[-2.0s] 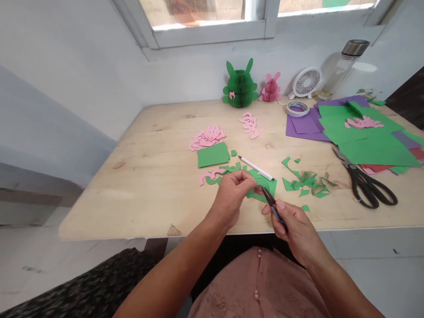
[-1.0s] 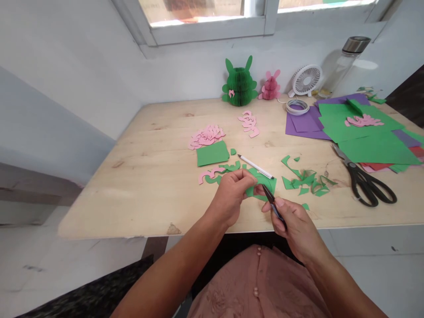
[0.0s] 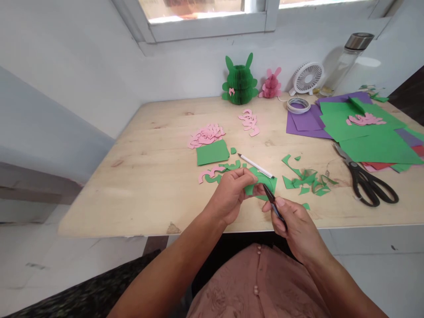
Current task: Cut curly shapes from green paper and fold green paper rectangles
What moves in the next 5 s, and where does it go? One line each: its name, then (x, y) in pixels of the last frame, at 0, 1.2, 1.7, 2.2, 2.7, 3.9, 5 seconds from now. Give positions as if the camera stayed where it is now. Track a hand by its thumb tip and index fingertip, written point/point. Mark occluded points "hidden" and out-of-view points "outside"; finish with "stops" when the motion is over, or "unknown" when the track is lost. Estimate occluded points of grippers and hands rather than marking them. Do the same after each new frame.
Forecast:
curly green paper cutout: (260, 180) (261, 180) (262, 179) (263, 176) (266, 175) (268, 175) (269, 174)

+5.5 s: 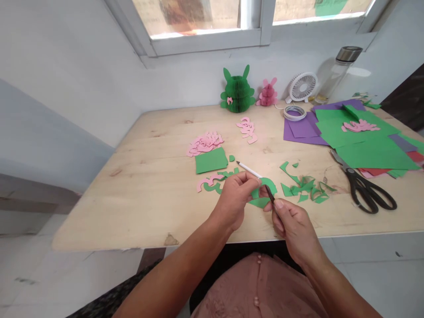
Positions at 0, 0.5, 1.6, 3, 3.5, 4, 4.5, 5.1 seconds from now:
small thread snips with blue handle: (273, 202) (294, 197) (290, 193) (295, 193) (290, 193) (286, 171) (279, 165) (282, 166)
curly green paper cutout: (266, 183) (267, 187) (262, 188) (223, 189) (222, 198) (223, 193) stops
green paper rectangle: (259, 200) (259, 200) (259, 200) (259, 200) (259, 200) (257, 190) (259, 192) (256, 186)
left hand: (263, 183)/(257, 191) (263, 184)/(259, 192) (261, 193)/(257, 193) (224, 181)/(221, 186) (222, 192)/(220, 194) (252, 216)/(256, 202) (251, 210)/(254, 204) (249, 196)/(255, 198)
right hand: (274, 198)/(265, 211) (284, 201)/(278, 200) (276, 195)/(280, 198) (286, 196)/(280, 195) (281, 194)/(279, 192) (286, 176)/(286, 167) (282, 171)/(281, 162) (270, 202)/(265, 198)

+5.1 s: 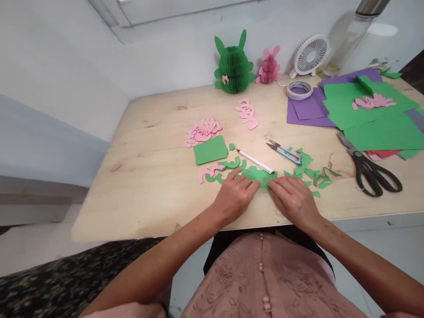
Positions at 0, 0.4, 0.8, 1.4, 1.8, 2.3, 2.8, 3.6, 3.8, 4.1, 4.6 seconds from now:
green paper rectangle: (259, 177) (264, 184) (263, 194) (261, 189) stops
left hand: (252, 187)/(258, 187) (258, 183)/(259, 180) (249, 206)/(252, 199) (251, 211)/(259, 200) (261, 220)/(264, 200) (265, 221)/(264, 198) stops
right hand: (272, 191)/(268, 187) (279, 191)/(273, 191) (282, 202)/(274, 201) (279, 193)/(275, 193) (279, 191)/(277, 193) (277, 203)/(268, 191) (270, 205)/(262, 193) stops

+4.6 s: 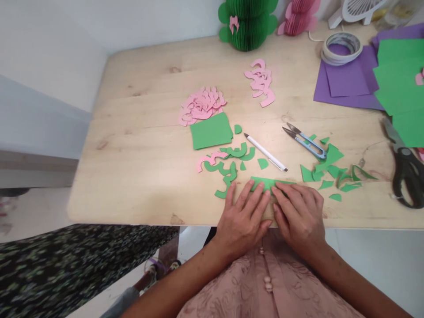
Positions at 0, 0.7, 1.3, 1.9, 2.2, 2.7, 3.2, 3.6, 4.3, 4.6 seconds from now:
right hand: (277, 204)/(271, 191) (276, 204)/(271, 191) (275, 208)/(265, 188) (282, 207)/(272, 187) (293, 207)/(285, 188) (296, 207)/(287, 185) (295, 206)/(287, 187) (275, 213)/(268, 195) (291, 214)/(287, 200) (298, 216)/(293, 203)

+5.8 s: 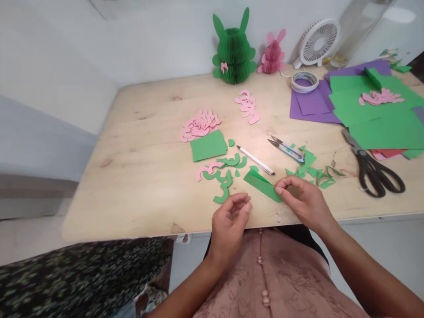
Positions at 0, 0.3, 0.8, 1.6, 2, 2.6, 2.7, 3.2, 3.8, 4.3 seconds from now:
green paper rectangle: (263, 185) (258, 189) (267, 196) (268, 201) (271, 202) (275, 202) (276, 206) (277, 212) (270, 202) (271, 206)
left hand: (249, 207)/(248, 199) (262, 194)/(257, 198) (267, 195)/(264, 200) (269, 192)/(264, 199) (270, 198)/(271, 207) (270, 206)/(271, 219) (271, 210)/(271, 222) (275, 218)/(275, 232) (265, 203)/(265, 202) (268, 190)/(261, 192)
right hand: (277, 187)/(278, 192) (272, 193)/(273, 196) (268, 190)/(268, 199) (270, 189)/(272, 196) (267, 194)/(264, 192) (263, 199)/(264, 198) (265, 195)/(267, 198) (276, 177)/(278, 183) (272, 193)/(281, 211) (275, 195)/(284, 215)

